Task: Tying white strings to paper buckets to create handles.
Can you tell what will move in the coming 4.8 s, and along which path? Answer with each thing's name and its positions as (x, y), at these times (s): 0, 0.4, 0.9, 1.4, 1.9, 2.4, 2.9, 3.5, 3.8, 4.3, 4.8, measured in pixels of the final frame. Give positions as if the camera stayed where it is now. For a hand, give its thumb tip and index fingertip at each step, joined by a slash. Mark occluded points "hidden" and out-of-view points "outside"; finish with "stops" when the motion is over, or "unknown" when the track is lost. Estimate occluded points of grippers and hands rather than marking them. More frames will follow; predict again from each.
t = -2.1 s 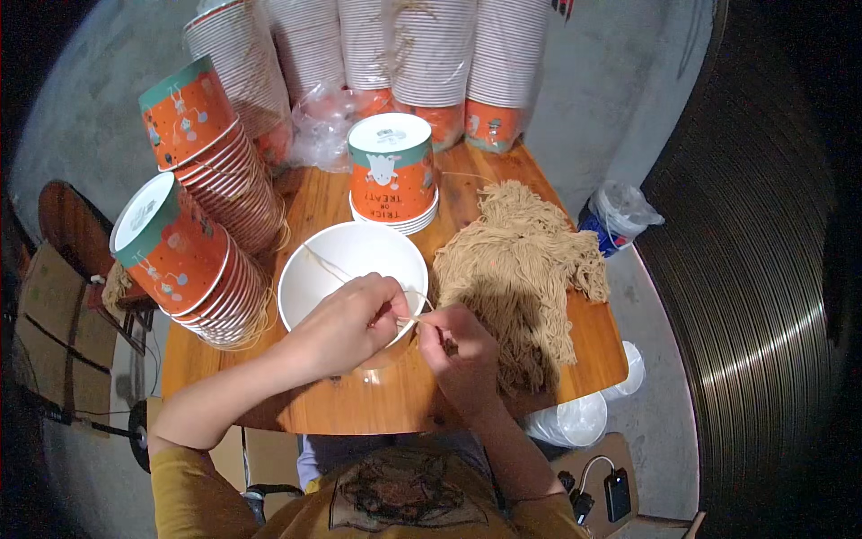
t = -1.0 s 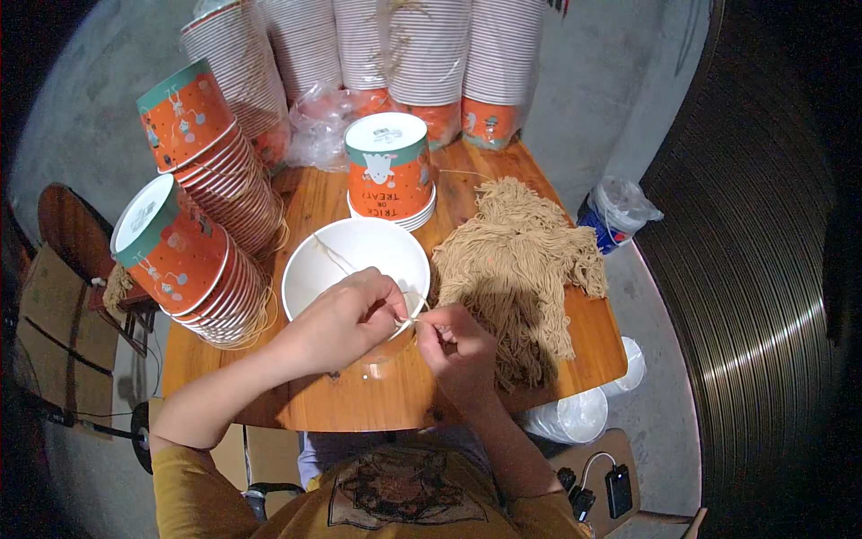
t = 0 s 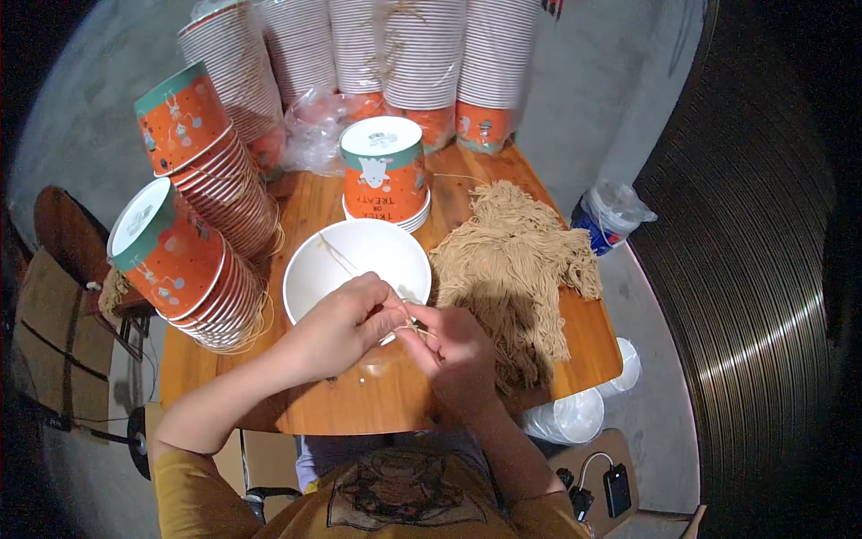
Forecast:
orange paper bucket with teal band: (357, 278) (358, 278) (357, 278) (356, 277) (353, 288) (371, 288) (368, 287) (315, 358) (171, 282) (160, 230) (163, 249)
piece of beige string: (404, 313) (406, 306) (410, 308) (410, 304) (401, 282) (370, 288) (372, 288) (387, 262) (255, 191) (238, 279) hidden
left hand: (401, 316)/(392, 319) (399, 318)/(391, 312) (396, 310)/(386, 308) (401, 312)/(391, 307) (359, 366)/(357, 348) (358, 325)/(344, 322) (346, 334)/(337, 331) (288, 323)/(297, 303) (120, 194)/(136, 187) (124, 233)/(113, 200) (160, 329)/(131, 316)
right hand: (407, 332)/(407, 313) (416, 325)/(418, 320) (423, 338)/(433, 317) (427, 334)/(432, 323) (435, 308)/(432, 297) (365, 304)/(370, 297) (376, 284)/(384, 282) (391, 226)/(387, 235) (299, 209)/(281, 203) (214, 242)/(218, 218) (391, 169)/(396, 146)

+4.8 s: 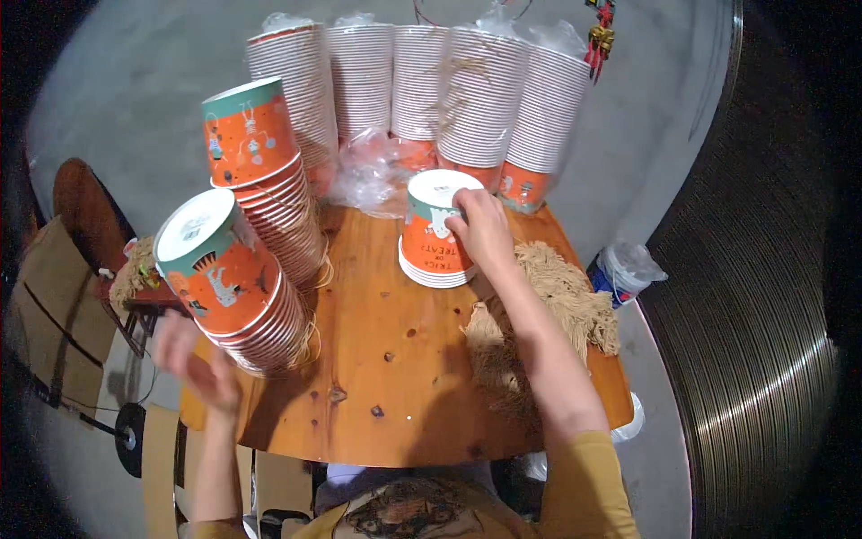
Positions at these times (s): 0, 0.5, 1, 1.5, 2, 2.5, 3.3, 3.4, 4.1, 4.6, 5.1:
orange paper bucket with teal band: (440, 222) (440, 223) (520, 204) (423, 289) (413, 302) (406, 308) (406, 308) (406, 308) (413, 298) (380, 321) (384, 330)
piece of beige string: hidden hidden hidden hidden (514, 326) (444, 393) (439, 383) (437, 384) (474, 367) (451, 357) (417, 351)
left hand: (216, 345)/(187, 327) (378, 246)/(391, 243) (385, 234)/(370, 224) (420, 335)/(433, 303) (428, 356)/(439, 319) (455, 403)/(456, 376) (392, 395)/(377, 396) (397, 395)/(382, 395) (455, 345)/(440, 329) (378, 348)/(394, 317) (366, 356)/(372, 334)
right hand: (452, 224)/(460, 203) (473, 225)/(488, 213) (569, 253)/(586, 246) (528, 320)/(526, 307) (521, 315)/(524, 315) (461, 393)/(463, 378) (471, 380)/(469, 362) (464, 384)/(461, 363) (474, 378)/(481, 379) (454, 362)/(458, 359) (428, 358)/(429, 354)

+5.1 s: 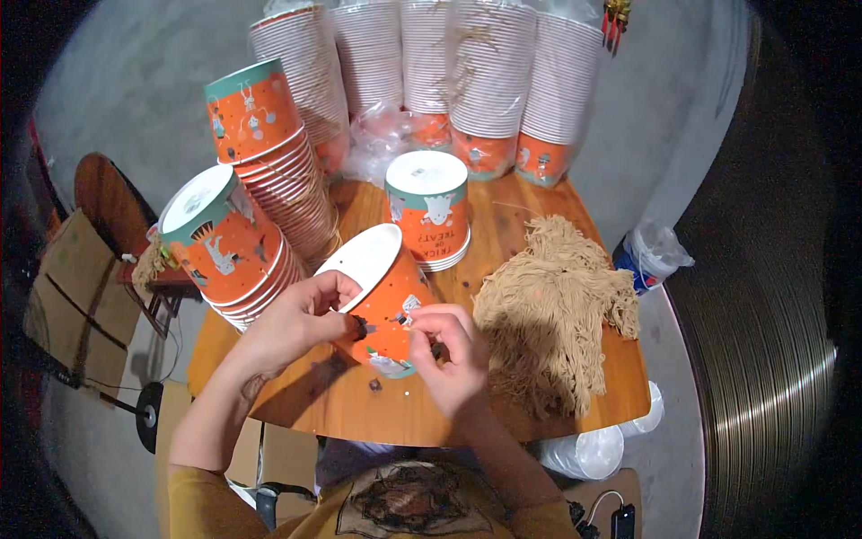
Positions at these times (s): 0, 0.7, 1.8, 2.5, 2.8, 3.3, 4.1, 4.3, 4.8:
orange paper bucket with teal band: (377, 300) (396, 298) (394, 296) (396, 293) (402, 293) (396, 288) (406, 283) stops
piece of beige string: (408, 322) (405, 336) (433, 332) (458, 314) (445, 301) (445, 305) (442, 285) (445, 297) (460, 308)
left hand: (352, 325)/(361, 303) (385, 328)/(391, 312) (419, 333)/(428, 319) (435, 296)/(423, 304) (436, 286)/(427, 294) (442, 294)/(441, 298) (427, 254)/(427, 257) (440, 295)/(441, 299) (446, 270)/(445, 275)
right hand: (421, 331)/(421, 326) (411, 347)/(411, 342) (443, 325)/(447, 316) (466, 324)/(468, 314) (460, 310)/(459, 307) (450, 306)/(455, 310) (447, 304)/(454, 307) (442, 307)/(449, 309) (470, 310)/(475, 305)

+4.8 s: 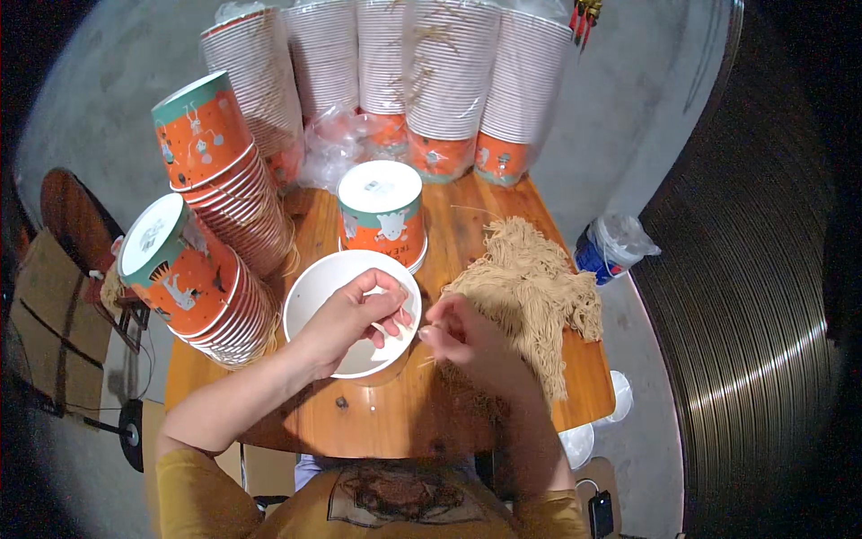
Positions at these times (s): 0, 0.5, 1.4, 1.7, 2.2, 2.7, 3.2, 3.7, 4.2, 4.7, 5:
orange paper bucket with teal band: (353, 314) (353, 314) (353, 314) (353, 314) (353, 314) (353, 314) (363, 317) (362, 316) (364, 310) (366, 304) (368, 302)
piece of beige string: (415, 330) (423, 333) (434, 335) (433, 326) (434, 323) (431, 324) (412, 338) (410, 333) (423, 327) (417, 327) (416, 328)
left hand: (398, 294)/(398, 298) (415, 315)/(418, 320) (422, 327)/(424, 331) (418, 323)/(421, 329) (420, 325)/(419, 331) (418, 325)/(419, 330) (419, 327)/(422, 327) (407, 328)/(412, 318) (409, 328)/(417, 306) (402, 332)/(405, 322) (403, 328)/(399, 323)
right hand: (424, 332)/(429, 325) (426, 325)/(422, 328) (424, 303)/(415, 302) (444, 288)/(433, 286) (442, 325)/(444, 315) (439, 333)/(446, 326) (415, 344)/(421, 343) (423, 340)/(420, 330) (420, 327)/(425, 324) stops

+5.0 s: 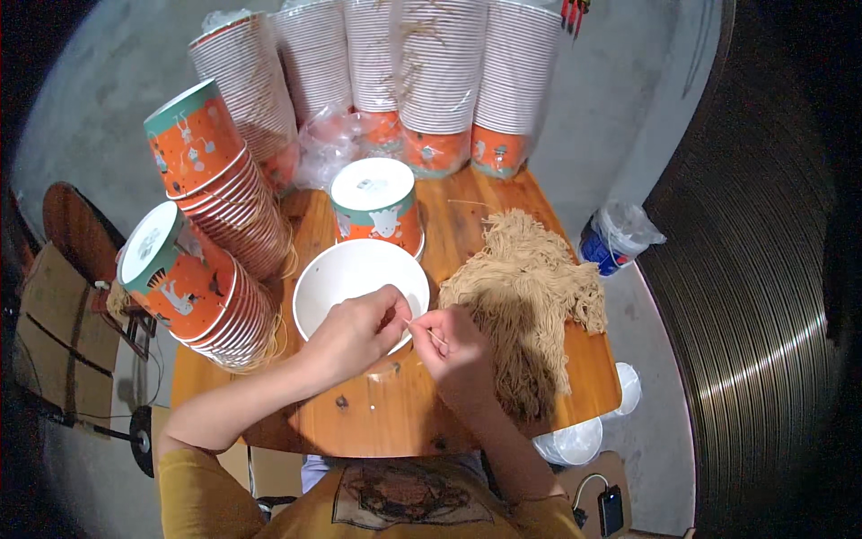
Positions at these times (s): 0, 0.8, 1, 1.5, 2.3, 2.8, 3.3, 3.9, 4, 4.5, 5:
left hand: (399, 326)/(395, 321) (407, 323)/(411, 291) (409, 318)/(412, 287) (412, 316)/(413, 290) (395, 318)/(396, 318) (410, 327)/(408, 312) (406, 329)/(393, 320) (403, 322)/(395, 321) (402, 323)/(394, 322) (399, 323)/(392, 322) (377, 367)/(369, 346)
right hand: (416, 326)/(423, 325) (421, 317)/(424, 318) (424, 317)/(426, 313) (427, 320)/(428, 310) (426, 323)/(430, 323) (429, 326)/(433, 328) (425, 328)/(430, 326) (420, 334)/(425, 320) (416, 336)/(420, 319) (421, 333)/(424, 330) (455, 339)/(458, 328)

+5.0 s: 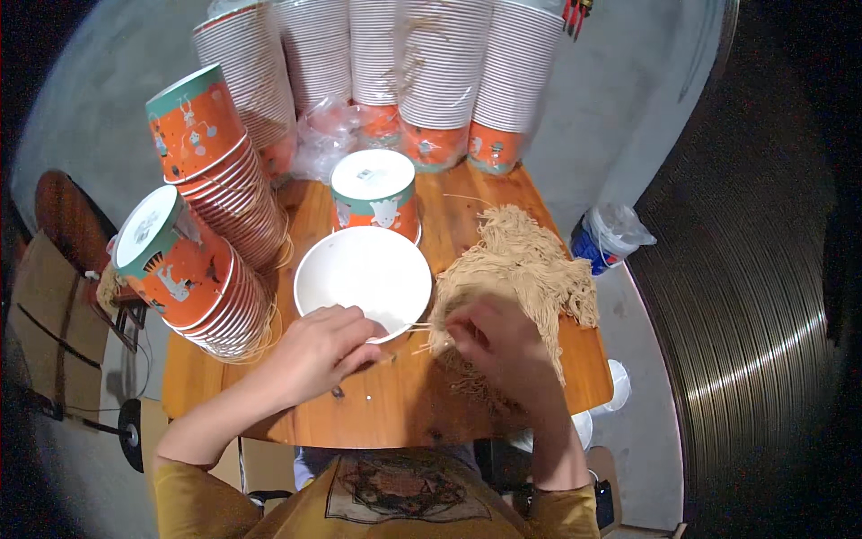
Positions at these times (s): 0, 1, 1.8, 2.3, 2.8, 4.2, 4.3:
orange paper bucket with teal band: (362, 287) (378, 287) (378, 283) (381, 294) (364, 306) stops
piece of beige string: (424, 326) (362, 296) (427, 271) (372, 282) (402, 283) (426, 285) (429, 283)
left hand: (378, 355)/(371, 335) (353, 311)/(344, 312) (343, 354)/(354, 336) (313, 339)/(325, 328) (320, 291)/(325, 269) (411, 356)/(404, 361) (404, 355)/(399, 361)
right hand: (457, 329)/(459, 318) (365, 295)/(371, 292) (373, 276)/(379, 276) (382, 265)/(377, 261) (481, 255)/(464, 246) (464, 279)/(450, 259) (472, 276)/(457, 257)

